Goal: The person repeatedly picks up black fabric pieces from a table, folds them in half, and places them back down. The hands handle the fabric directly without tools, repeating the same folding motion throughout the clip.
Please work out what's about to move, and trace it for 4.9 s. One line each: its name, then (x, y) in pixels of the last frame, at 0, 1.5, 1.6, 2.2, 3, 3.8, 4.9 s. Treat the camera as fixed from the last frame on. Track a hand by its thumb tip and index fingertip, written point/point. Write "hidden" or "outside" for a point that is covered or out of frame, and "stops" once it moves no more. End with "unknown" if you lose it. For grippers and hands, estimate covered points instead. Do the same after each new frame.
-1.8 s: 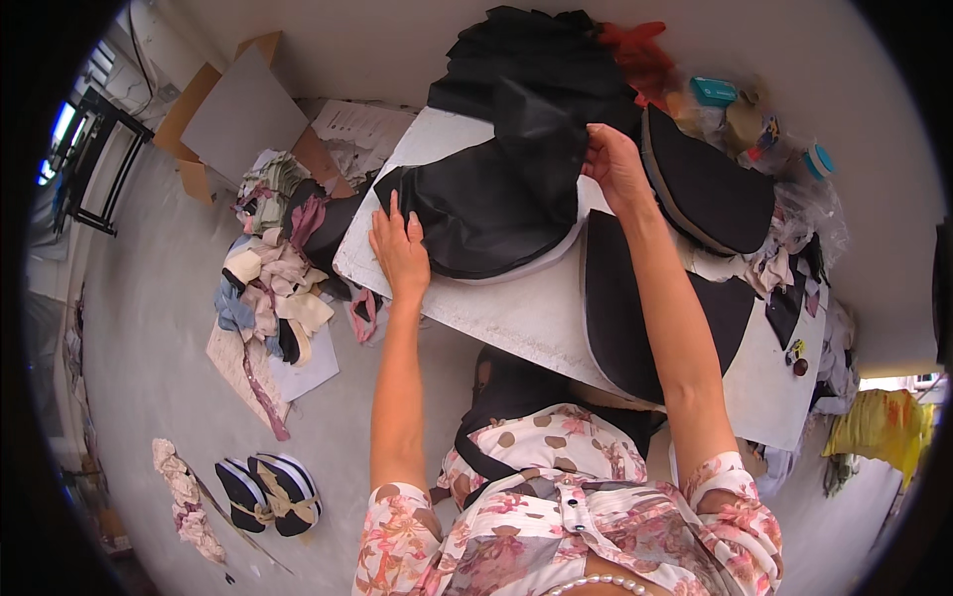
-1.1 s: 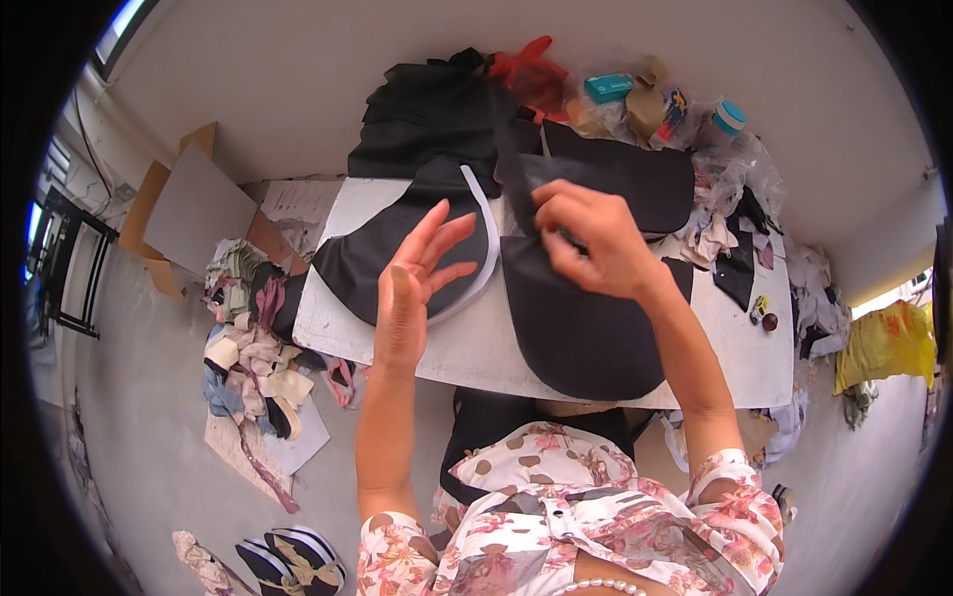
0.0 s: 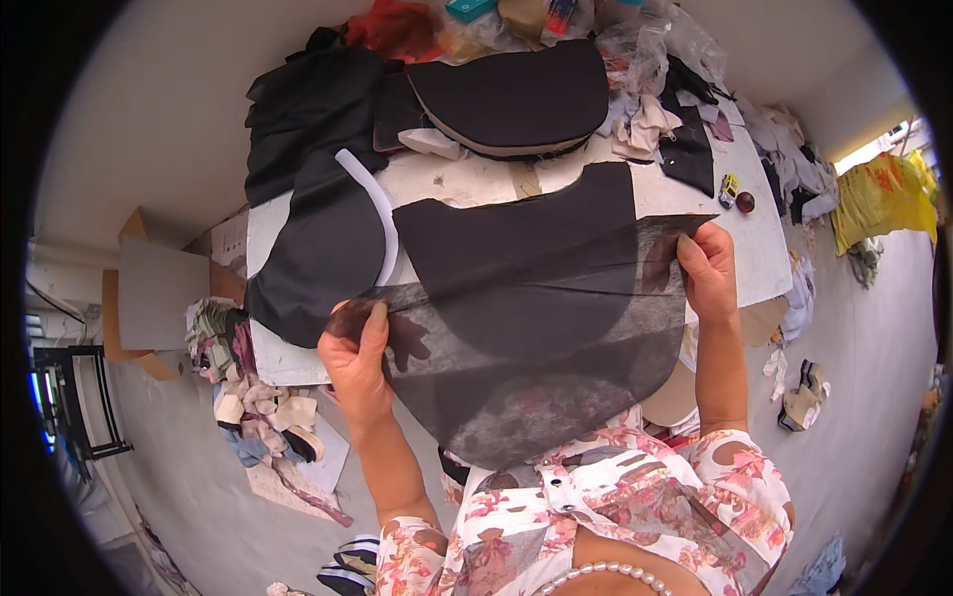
sheer black fabric piece: (521, 335) (524, 274) (521, 272) (524, 272) (524, 272) (524, 272) hidden
opaque black fabric piece: (509, 95) (509, 95) (509, 95) (526, 90) (511, 84) (470, 50) (537, 282)
left hand: (379, 316)/(373, 303) (495, 281)/(473, 224) (496, 281)/(473, 223) (401, 172)/(402, 162) (413, 84)/(409, 91) (311, 38)/(319, 79) (345, 270)/(354, 255)
right hand: (670, 244)/(658, 240) (567, 249)/(566, 195) (569, 242)/(568, 190) (455, 88)/(457, 89) (449, 87)/(422, 58) (573, 31)/(573, 22) (680, 178)/(657, 171)

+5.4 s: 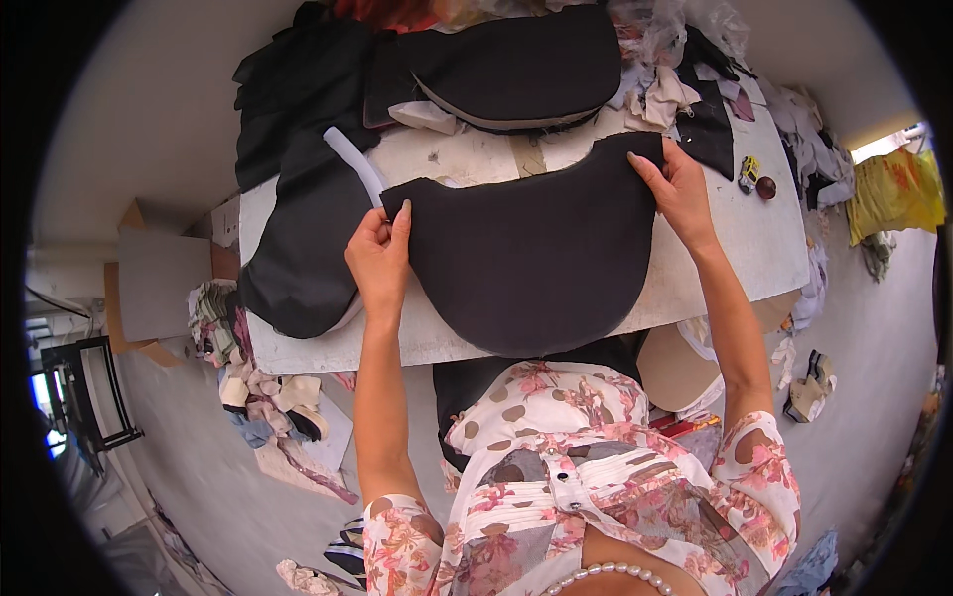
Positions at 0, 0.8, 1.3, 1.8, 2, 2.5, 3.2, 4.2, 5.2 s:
sheer black fabric piece: (305, 246) (305, 246) (305, 246) (310, 245) (303, 249) (437, 58) (350, 219) (483, 373) (519, 276)
left hand: (405, 204)/(401, 227) (490, 259)/(466, 202) (369, 302)/(358, 288) (261, 306)/(253, 296) (284, 288)/(259, 283) (287, 285)/(264, 274) (256, 264)/(346, 190) (322, 363)/(312, 358) (444, 330)/(432, 322)
right hand: (631, 154)/(632, 155) (562, 251)/(557, 185) (370, 270)/(370, 263) (300, 268)/(304, 264) (297, 249)/(308, 250) outside (421, 259)/(423, 250) (693, 301)/(695, 272) (596, 266)/(568, 184)

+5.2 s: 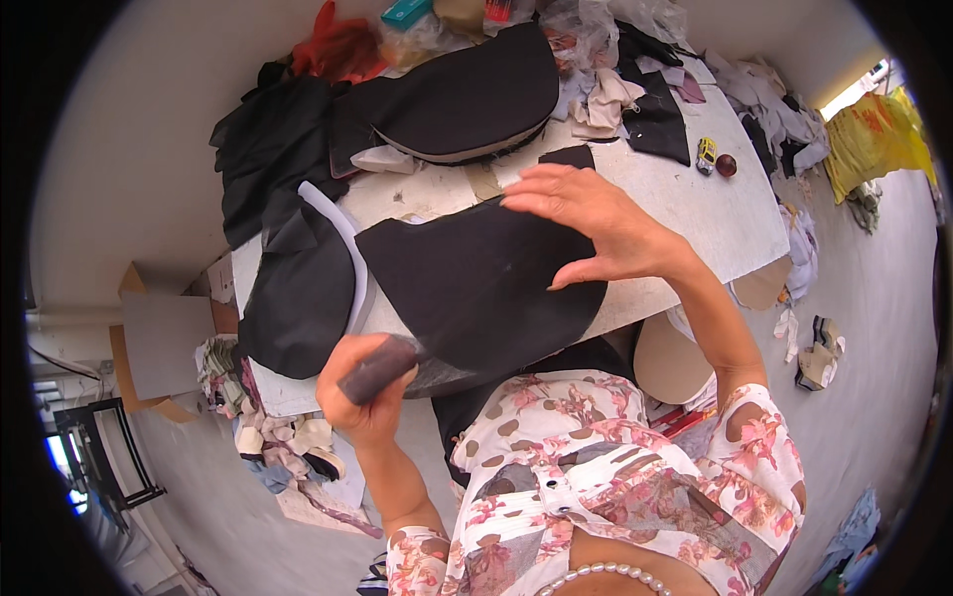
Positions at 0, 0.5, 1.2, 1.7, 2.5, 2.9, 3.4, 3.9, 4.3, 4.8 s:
sheer black fabric piece: (476, 298) (489, 300) (495, 283) (497, 285) (494, 279) (494, 279) (494, 279) (494, 279) (494, 279) hidden
opaque black fabric piece: (469, 94) (469, 94) (469, 94) (469, 94) (481, 90) (478, 95) (463, 97) (430, 103) (424, 124) (472, 301)
left hand: (417, 357)/(403, 350) (352, 287)/(360, 284) (379, 252)/(374, 266) (461, 288)/(431, 238) (364, 244)/(355, 231) (355, 219)/(350, 210) (368, 84)/(382, 104) (308, 103)/(312, 106) (235, 172)/(257, 160) (288, 328)/(293, 295)
right hand: (556, 277)/(511, 205) (617, 193)/(621, 195) (592, 185)/(601, 184) (531, 265)/(521, 199) (381, 101)/(400, 90) (406, 96)/(410, 93) (405, 90)/(389, 75) (548, 46)/(545, 30) (599, 10)/(577, 13) (639, 157)/(612, 152)

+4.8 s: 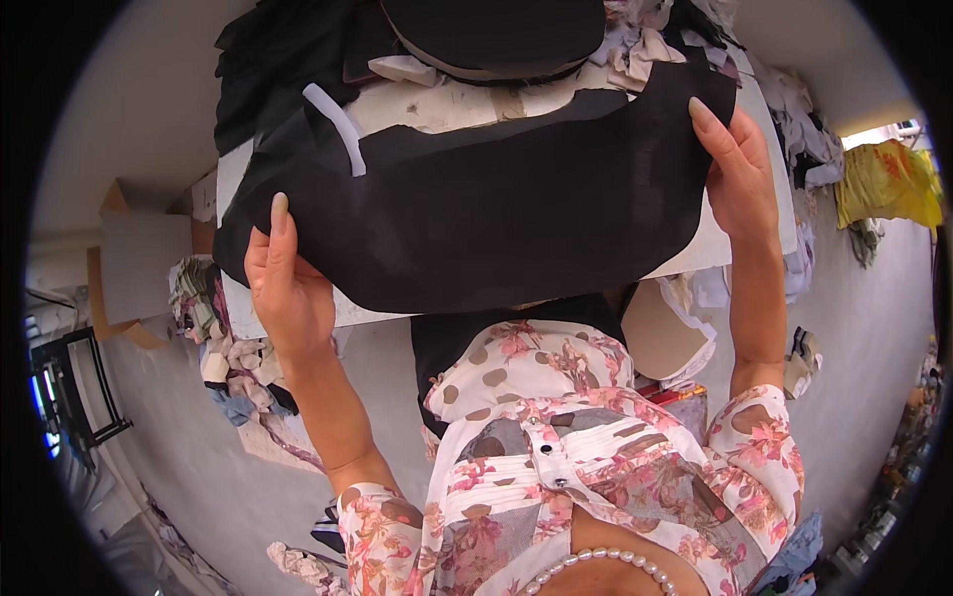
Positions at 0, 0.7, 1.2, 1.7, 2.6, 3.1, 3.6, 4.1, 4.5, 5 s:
sheer black fabric piece: (268, 171) (268, 171) (268, 171) (268, 171) (281, 214) (351, 38) (401, 40) (379, 169) (326, 229) (456, 312)
left hand: (270, 226)/(283, 188) (387, 152)/(377, 182) (454, 187)/(426, 130) (476, 214)/(445, 155) (254, 256)/(233, 250) (263, 255)/(242, 243) (270, 235)/(373, 189) (334, 184)/(329, 144) (261, 250)/(233, 239) (289, 319)/(268, 306)
right hand: (697, 105)/(666, 95) (611, 111)/(615, 117) (538, 211)/(537, 122) (519, 170)/(509, 116) (276, 225)/(278, 221) outside outside (430, 236)/(420, 221) (455, 169)/(432, 137) (687, 229)/(696, 205)

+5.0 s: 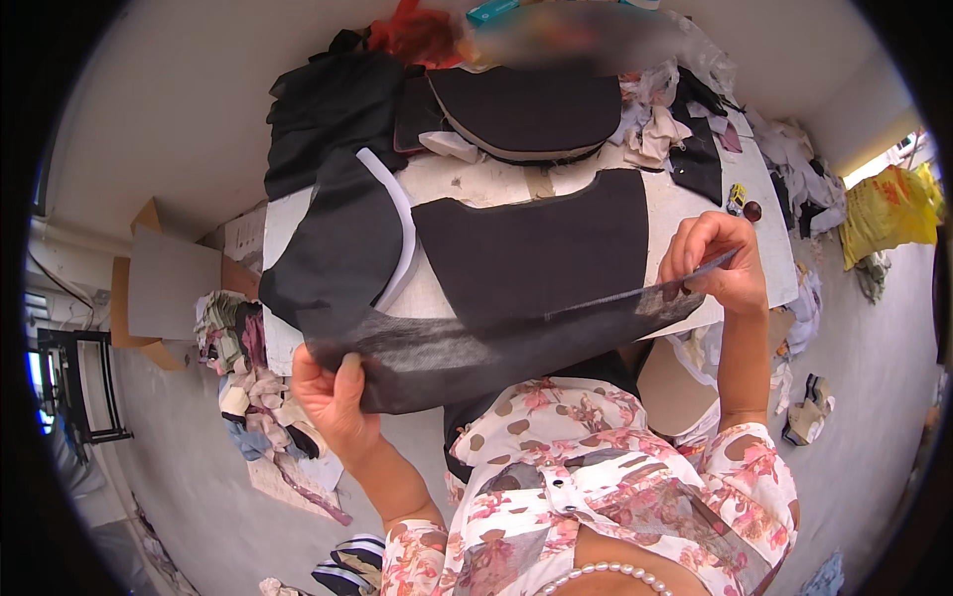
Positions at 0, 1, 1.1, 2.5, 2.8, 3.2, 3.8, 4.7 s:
sheer black fabric piece: (506, 350) (535, 280) (537, 280) (537, 273) (537, 273) (537, 273) hidden hidden
opaque black fabric piece: (529, 107) (529, 107) (529, 107) (540, 95) (522, 109) (501, 108) (541, 264) (536, 278)
left hand: (351, 355)/(330, 342) (428, 243)/(416, 248) (427, 243)/(413, 246) (435, 123)/(450, 131) (453, 102)/(446, 117) (371, 119)/(369, 109) (340, 270)/(345, 252) (421, 233)/(414, 238)
right hand: (684, 284)/(691, 264) (619, 207)/(627, 170) (620, 206)/(630, 168) (480, 109)/(481, 110) (481, 115)/(452, 80) (620, 87)/(621, 78) (695, 169)/(674, 160) (612, 193)/(630, 173)

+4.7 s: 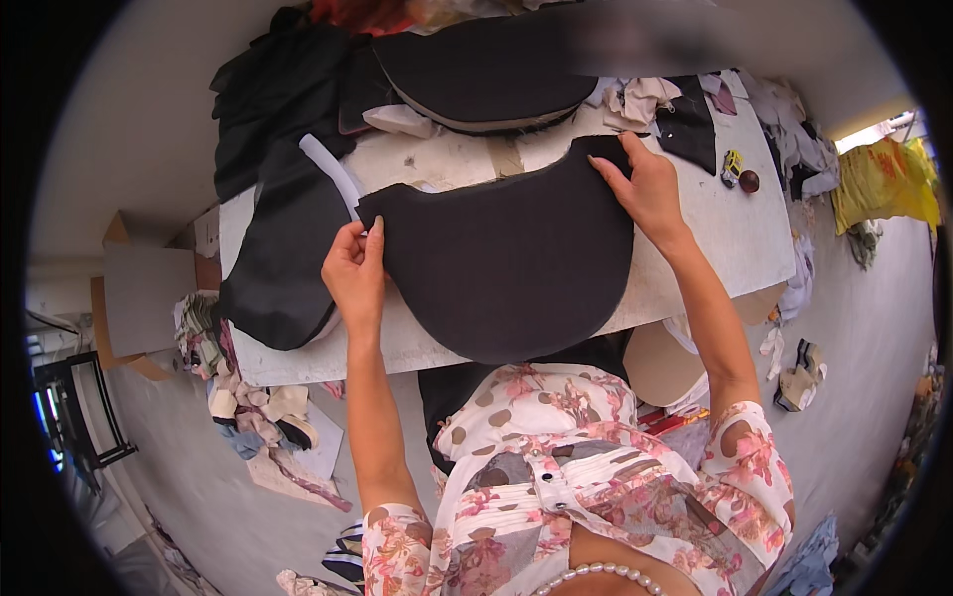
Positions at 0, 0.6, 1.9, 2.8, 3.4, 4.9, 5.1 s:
sheer black fabric piece: (283, 256) (283, 256) (287, 224) (384, 260) (360, 369) (504, 362) (546, 390)
left hand: (378, 221)/(372, 226) (475, 264)/(450, 204) (273, 298)/(248, 292) (329, 286)/(363, 251) (334, 318)/(327, 291) (319, 429)/(293, 421) (320, 461)/(311, 440)
right hand: (594, 163)/(615, 139) (549, 243)/(544, 176) (305, 128)/(304, 138) (441, 319)/(439, 316) (370, 346)/(334, 294) (664, 303)/(678, 277) (698, 339)/(715, 328)

